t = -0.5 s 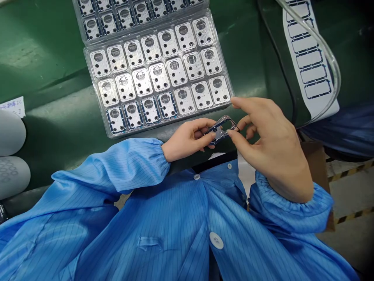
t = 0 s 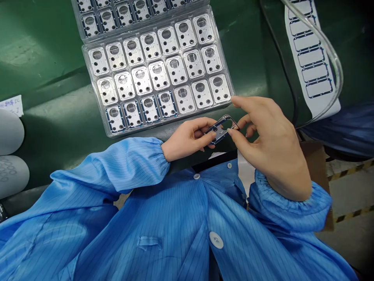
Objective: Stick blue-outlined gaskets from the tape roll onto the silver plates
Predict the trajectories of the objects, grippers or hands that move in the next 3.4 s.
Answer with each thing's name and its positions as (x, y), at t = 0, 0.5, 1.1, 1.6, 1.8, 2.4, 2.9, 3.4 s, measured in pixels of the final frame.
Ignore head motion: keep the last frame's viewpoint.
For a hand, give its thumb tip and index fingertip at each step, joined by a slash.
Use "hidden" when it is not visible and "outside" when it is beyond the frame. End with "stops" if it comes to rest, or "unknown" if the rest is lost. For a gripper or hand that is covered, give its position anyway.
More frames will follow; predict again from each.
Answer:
silver plate with blue gasket: (221, 130) (220, 130) (211, 129) (209, 128) (210, 126) (213, 130) (213, 137) (220, 140)
left hand: (222, 136)/(222, 130) (223, 136)/(222, 130) (221, 136)/(213, 132) (228, 135)/(211, 131) (230, 134)/(210, 130) (230, 135)/(218, 130) (226, 125)/(217, 130) (230, 136)/(215, 144)
right hand: (235, 130)/(228, 100) (234, 128)/(226, 99) (238, 135)/(224, 107) (227, 146)/(232, 114) (228, 139)/(237, 112) (229, 124)/(226, 136) (227, 128)/(226, 140) (232, 130)/(235, 143)

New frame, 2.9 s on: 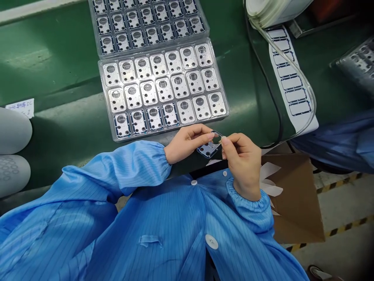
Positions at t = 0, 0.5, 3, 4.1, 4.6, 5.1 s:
silver plate with blue gasket: (211, 145) (218, 148) (187, 109) stops
blue-outlined gasket: hidden hidden (294, 149) (341, 140) (314, 144) (286, 148)
white gasket tape strip from roll: (292, 80) (292, 80) (292, 92) (316, 87) (307, 83) (297, 83)
left hand: (222, 136)/(214, 140) (226, 145)/(212, 151) (315, 176)/(326, 157) (309, 136)/(319, 130) (303, 175)/(317, 138) (206, 117)/(204, 107)
right hand: (223, 138)/(223, 148) (228, 140)/(230, 151) (312, 150)/(314, 137) (370, 147)/(347, 143) unknown

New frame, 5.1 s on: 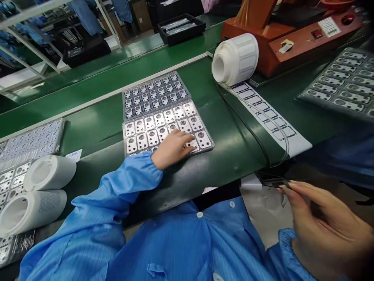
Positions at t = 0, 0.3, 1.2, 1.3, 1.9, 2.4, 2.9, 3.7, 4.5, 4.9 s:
silver plate: (192, 144) (192, 144) (192, 144) (192, 144) (197, 142) (215, 163) stops
blue-outlined gasket: (266, 173) (247, 176) (237, 172) (238, 172) (240, 168) (229, 164) (221, 164) stops
left hand: (195, 150)/(195, 143) (177, 153)/(175, 150) (194, 151)/(191, 133) (193, 151)/(191, 134) (199, 146)/(201, 136) (215, 163)/(214, 159) stops

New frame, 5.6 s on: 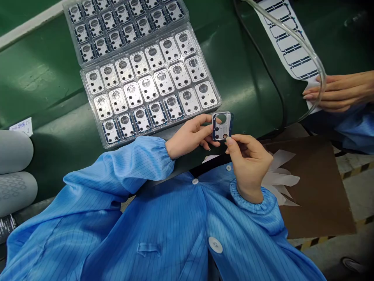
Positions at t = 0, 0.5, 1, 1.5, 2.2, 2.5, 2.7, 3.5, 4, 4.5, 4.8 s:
right hand: (227, 140)/(227, 139) (228, 140)/(227, 139) (230, 138)/(227, 139) (229, 139)/(227, 139) (232, 144)/(224, 137) (232, 145)/(227, 136) (231, 145)/(228, 135) (227, 148)/(231, 131) (223, 148)/(240, 126) (241, 129)/(241, 111) (238, 123)/(229, 119)

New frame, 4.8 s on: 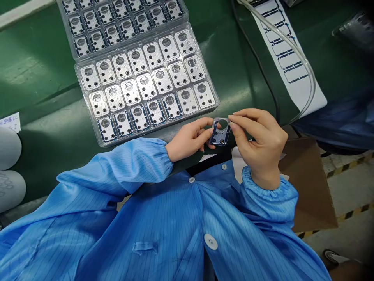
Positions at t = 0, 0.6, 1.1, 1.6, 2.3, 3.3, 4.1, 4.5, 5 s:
right hand: (235, 123)/(226, 119) (234, 126)/(229, 125) (235, 124)/(227, 124) (232, 125)/(224, 124) (233, 125)/(231, 115) (234, 124)/(231, 126) (233, 125)/(227, 125) (244, 123)/(240, 113) (227, 128)/(228, 127)

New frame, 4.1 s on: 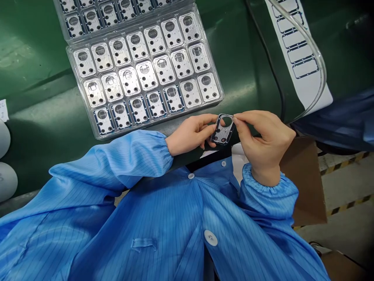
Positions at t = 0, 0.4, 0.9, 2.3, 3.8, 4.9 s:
silver plate: (223, 130) (224, 130) (224, 130) (225, 124) (185, 93) (186, 87)
blue-outlined gasket: (223, 130) (225, 131) (224, 131) (225, 124) (185, 93) (186, 87)
white gasket tape strip from roll: (299, 53) (299, 53) (299, 53) (299, 53) (299, 53) (319, 52)
left hand: (218, 127)/(228, 125) (220, 127)/(229, 126) (219, 128)/(230, 126) (220, 131)/(223, 130) (186, 79)/(184, 69) (344, 123)/(340, 79)
right hand: (237, 121)/(231, 120) (250, 118)/(245, 108) (231, 124)/(232, 122) (223, 136)/(225, 118) (245, 146)/(233, 140) (368, 106)/(346, 100)

